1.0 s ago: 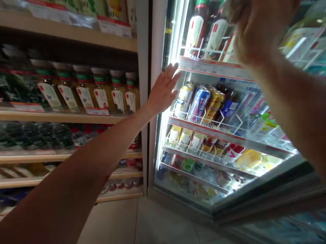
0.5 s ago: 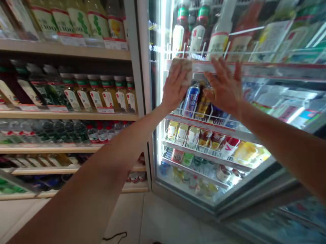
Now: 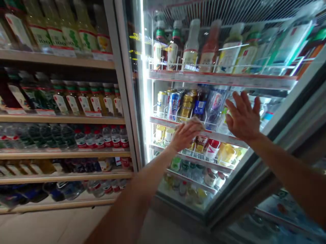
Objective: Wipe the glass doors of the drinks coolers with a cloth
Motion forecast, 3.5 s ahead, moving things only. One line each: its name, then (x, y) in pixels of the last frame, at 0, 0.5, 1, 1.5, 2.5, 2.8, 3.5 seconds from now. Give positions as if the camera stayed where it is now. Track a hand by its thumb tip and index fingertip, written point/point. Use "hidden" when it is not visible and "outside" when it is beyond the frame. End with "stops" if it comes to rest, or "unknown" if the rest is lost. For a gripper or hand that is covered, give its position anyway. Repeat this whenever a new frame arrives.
small grey-beige cloth: (196, 124) (158, 102) (148, 94) (165, 64) (199, 21) outside outside
left hand: (193, 136)/(200, 131) (170, 114)/(171, 102) (162, 107)/(162, 95) (170, 79)/(169, 60) (194, 34)/(202, 15) (178, 0)/outside outside
right hand: (224, 115)/(223, 102) (225, 115)/(224, 101) (227, 113)/(224, 100) (227, 114)/(224, 100) (246, 72)/(259, 44) (246, 72)/(258, 45) (247, 73)/(255, 50)

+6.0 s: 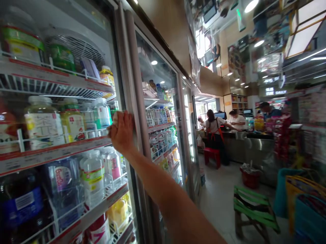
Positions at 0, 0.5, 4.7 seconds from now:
small grey-beige cloth: (117, 123) (116, 137) hidden
right hand: (113, 130)/(119, 116) (117, 146)/(119, 131) unknown

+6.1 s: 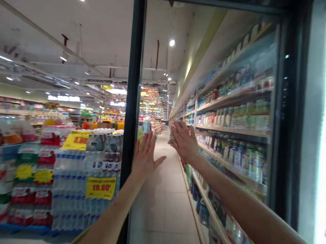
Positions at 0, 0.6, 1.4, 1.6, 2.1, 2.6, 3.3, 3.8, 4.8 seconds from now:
small grey-beige cloth: (176, 133) (253, 110) (233, 118) (218, 116) (211, 119) (228, 112) (176, 124) (174, 127) (168, 175)
framed glass cooler door: (199, 169) (201, 159) (201, 164) (205, 160) (201, 160) (196, 153) (198, 159) (201, 160) (200, 161)
left hand: (166, 154)/(157, 134) (164, 152)/(156, 137) (164, 154)/(157, 138) (165, 154)/(157, 138) (164, 152)/(157, 138) (163, 152)/(157, 138) (163, 151)/(158, 137) (185, 148)/(183, 133) (166, 178)/(170, 173)
right hand: (178, 137)/(175, 125) (235, 114)/(246, 102) (232, 128)/(232, 115) (222, 124)/(223, 112) (220, 128)/(216, 120) (226, 122)/(222, 112) (185, 136)/(177, 126) (186, 141)/(184, 125) (202, 142)/(201, 129)

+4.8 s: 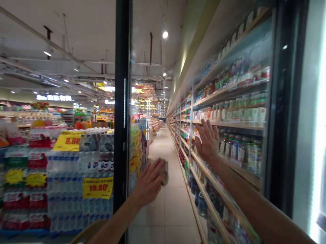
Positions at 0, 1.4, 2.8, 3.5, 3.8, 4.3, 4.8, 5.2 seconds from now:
small grey-beige cloth: (162, 171) (161, 131) (174, 123) (156, 113) (153, 122) (169, 147) (153, 131) (164, 115)
left hand: (159, 174)/(164, 170) (166, 137)/(164, 124) (177, 130)/(177, 119) (163, 120)/(160, 109) (159, 129)/(156, 116) (165, 149)/(171, 139) (158, 141)/(158, 127) (166, 121)/(166, 110)

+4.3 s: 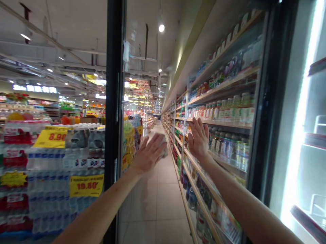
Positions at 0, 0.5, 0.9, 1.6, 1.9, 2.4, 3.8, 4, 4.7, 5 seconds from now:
small grey-beige cloth: (161, 145) (144, 128) (157, 113) (169, 113) (168, 118) (166, 127) (185, 138) (215, 141) (230, 150) (237, 150)
framed glass cooler door: (187, 155) (185, 154) (185, 155) (185, 154) (184, 155) (184, 153) (180, 149) (180, 149) (179, 144) (181, 146)
left hand: (157, 148)/(162, 138) (150, 139)/(149, 125) (158, 119)/(158, 107) (172, 121)/(175, 110) (169, 123)/(169, 109) (170, 142)/(161, 119) (167, 156)/(159, 135) (167, 155)/(159, 136) (172, 158)/(162, 140) (172, 159)/(161, 140)
right hand: (189, 135)/(188, 122) (189, 135)/(188, 122) (190, 134)/(189, 122) (191, 135)/(191, 122) (193, 135)/(194, 122) (165, 130)/(162, 119) (187, 147)/(187, 134) (208, 147)/(211, 135) (221, 155)/(231, 144) (225, 150)/(236, 139)

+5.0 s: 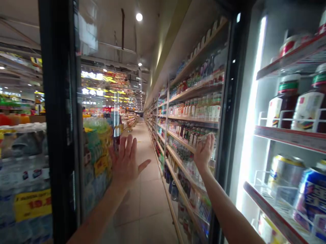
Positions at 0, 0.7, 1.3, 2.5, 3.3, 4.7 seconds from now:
small grey-beige cloth: (207, 143) (155, 145) (196, 130) (177, 96) (140, 90) (159, 125)
framed glass cooler door: (157, 144) (156, 146) (155, 144) (158, 145) (159, 149) (159, 153)
left hand: (149, 158)/(135, 139) (148, 159)/(134, 139) (143, 157)/(137, 138) (131, 132)/(125, 113) (104, 133)/(87, 106) (132, 159)/(128, 133)
right hand: (198, 144)/(205, 133) (158, 153)/(152, 143) (193, 135)/(196, 123) (176, 104)/(176, 90) (137, 101)/(131, 86) (158, 137)/(156, 123)

